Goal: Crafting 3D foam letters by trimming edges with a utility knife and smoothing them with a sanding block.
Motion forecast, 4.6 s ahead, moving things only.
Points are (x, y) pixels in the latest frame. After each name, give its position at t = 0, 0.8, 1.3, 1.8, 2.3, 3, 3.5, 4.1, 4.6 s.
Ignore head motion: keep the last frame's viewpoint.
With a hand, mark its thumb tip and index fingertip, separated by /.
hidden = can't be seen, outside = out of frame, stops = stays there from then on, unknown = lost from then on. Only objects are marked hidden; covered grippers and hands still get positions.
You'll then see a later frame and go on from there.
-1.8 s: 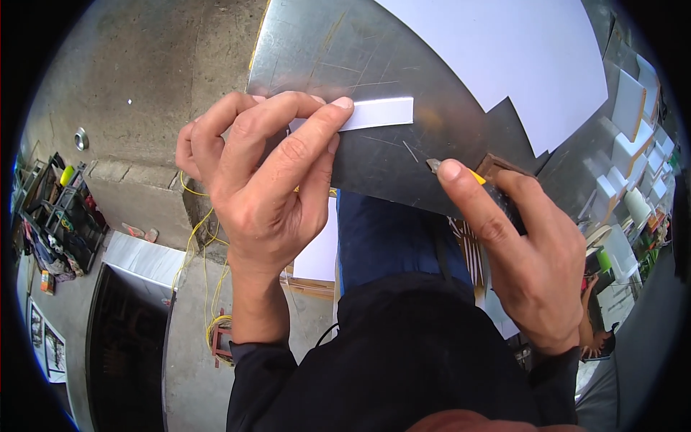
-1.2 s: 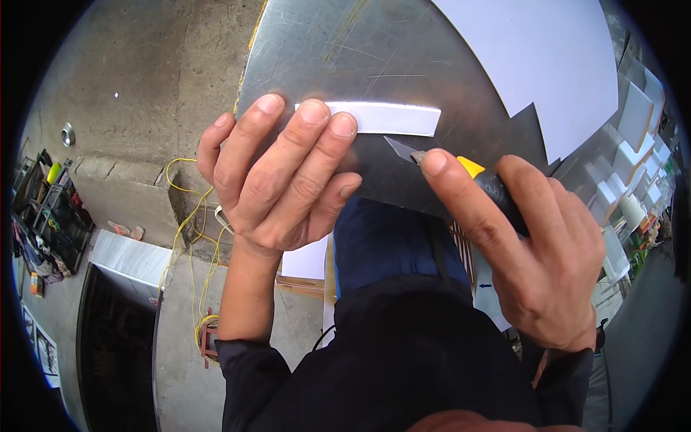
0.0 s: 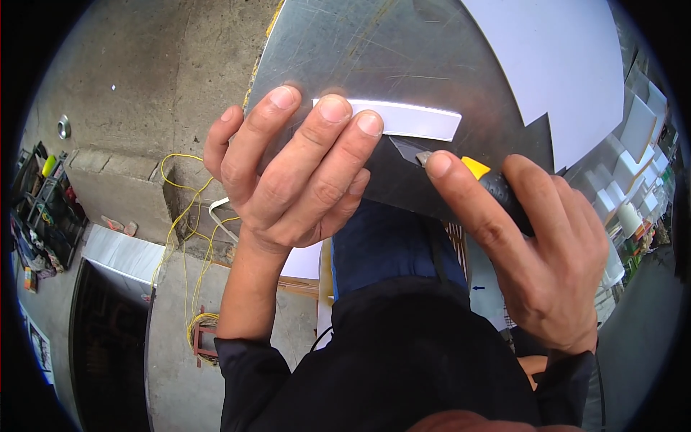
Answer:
white foam strip: (389, 118) (390, 118) (400, 116) (404, 115) (402, 116) (399, 118) (395, 117) (389, 120) (367, 116)
yellow and black utility knife: (484, 179) (491, 173) (494, 170) (512, 172) (517, 169) (525, 171) (531, 177) (570, 263) (566, 161)
left hand: (361, 173)/(370, 125) (362, 171)/(371, 127) (376, 188)/(377, 118) (393, 211)/(392, 118) (388, 200)/(383, 116) (384, 199)/(388, 119) (381, 197)/(384, 122) (361, 141)/(383, 102) (367, 137)/(363, 100)
right hand: (495, 223)/(447, 165) (501, 220)/(448, 158) (490, 226)/(435, 150) (502, 238)/(466, 148) (518, 239)/(478, 150) (519, 237)/(489, 146) (528, 236)/(509, 160) (572, 292)/(612, 267) (569, 183)/(601, 171)

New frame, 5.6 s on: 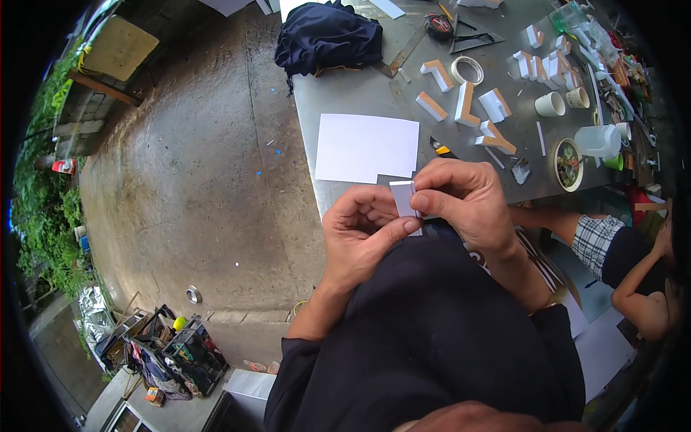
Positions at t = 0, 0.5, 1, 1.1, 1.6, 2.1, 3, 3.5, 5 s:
white foam strip: (406, 206) (403, 190) (399, 175) (401, 176) (355, 162) (364, 168) hidden hidden (621, 154)
left hand: (411, 221)/(395, 194) (405, 204)/(393, 178) (401, 188)/(390, 177) (396, 187)/(389, 176) (359, 173)/(356, 158) (371, 176)/(366, 156) (384, 162)/(386, 152) (368, 163)/(368, 155) (611, 158)/(621, 73)
right hand: (415, 199)/(408, 187) (416, 179)/(408, 169) (411, 177)/(410, 169) (412, 180)/(412, 171) (429, 189)/(431, 183) (473, 213)/(477, 212) unknown

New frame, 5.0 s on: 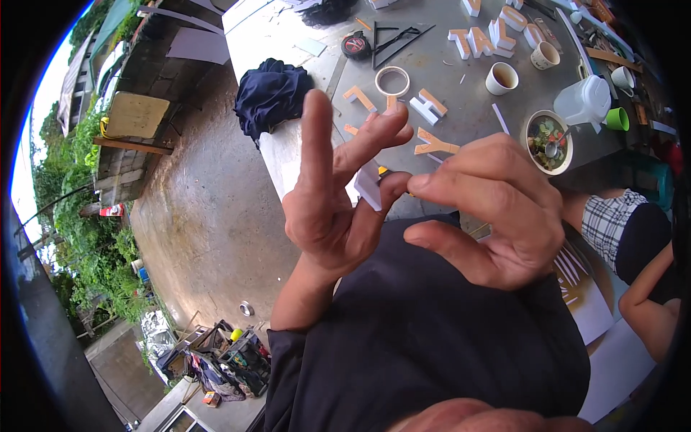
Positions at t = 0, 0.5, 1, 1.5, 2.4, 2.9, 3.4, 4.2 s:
white foam strip: (368, 186) (387, 195) (406, 197) (413, 185) (368, 170) (351, 177) (317, 193) (340, 187)
left hand: (407, 178)/(294, 89) (429, 209)/(237, 127) (388, 171)/(383, 136) (394, 177)/(381, 137) (364, 183)/(354, 151) (347, 182)/(343, 161) (315, 196)/(310, 184) (341, 188)/(332, 180)
right hand: (417, 234)/(428, 184) (398, 210)/(388, 162) (414, 233)/(414, 171) (439, 228)/(441, 169) (403, 191)/(401, 165) (442, 213)/(449, 190) (494, 329)/(505, 325) (471, 176)/(464, 161)

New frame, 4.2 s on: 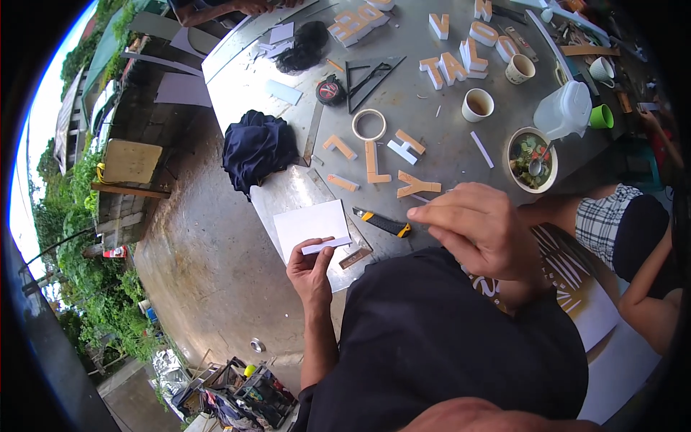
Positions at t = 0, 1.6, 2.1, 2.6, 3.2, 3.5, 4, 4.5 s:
white foam strip: (326, 245) hidden hidden hidden (274, 290) (284, 277) (292, 261) (313, 265)

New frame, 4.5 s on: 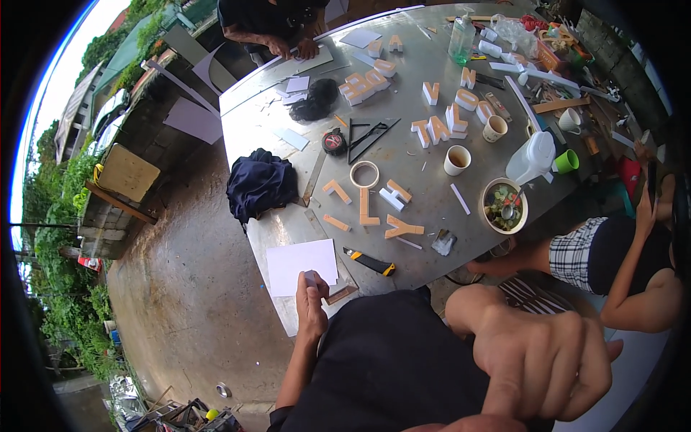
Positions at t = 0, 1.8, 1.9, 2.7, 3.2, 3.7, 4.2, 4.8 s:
white foam strip: (311, 280) (328, 286) (328, 286) (484, 313) (323, 295) (315, 291) (326, 289) (341, 286)
left hand: (308, 288)/(321, 284) (354, 288)/(333, 293) (354, 288)/(333, 293) (464, 345)/(437, 325) (332, 300)/(320, 305) (325, 288)/(319, 297) (508, 348)/(484, 328) (350, 281)/(345, 293)
right hand: (620, 362)/(556, 407) (380, 399)/(359, 372) (381, 400)/(361, 373) (430, 302)/(435, 295) (415, 308)/(420, 314) (415, 313)/(424, 309) (448, 245)/(455, 222) (452, 250)/(457, 247)

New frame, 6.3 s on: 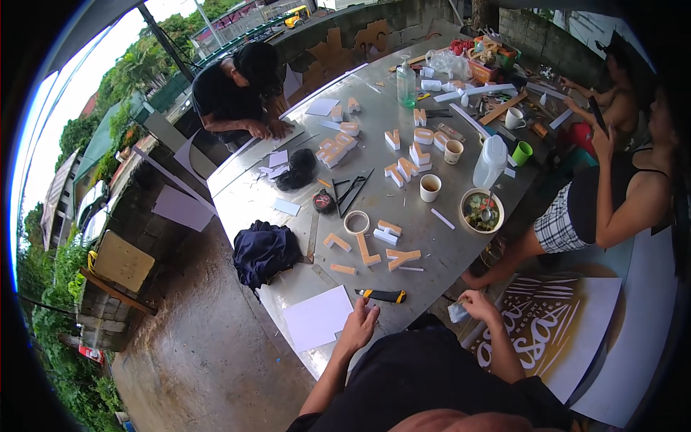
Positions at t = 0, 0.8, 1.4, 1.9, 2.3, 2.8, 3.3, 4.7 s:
white foam strip: (369, 307) (362, 307) (356, 307) (321, 275) (334, 276) (322, 285) (315, 289) (318, 305)
gray sandpaper block: (458, 312) (404, 309) (281, 288) (406, 250) (404, 261) (376, 262) (353, 269) (314, 291)
left hand: (379, 307)/(369, 303) (373, 321)/(361, 312) (365, 312)/(357, 303) (329, 276)/(323, 265) (334, 284)/(329, 280) (322, 293)/(313, 283) (304, 294)/(308, 286) (326, 294)/(307, 307)
right hand: (463, 302)/(459, 297) (364, 375)/(355, 365) (352, 350)/(350, 343) (425, 244)/(423, 237) (423, 265)/(422, 246) (408, 259)/(401, 241) (392, 266)/(381, 245) (355, 286)/(322, 276)

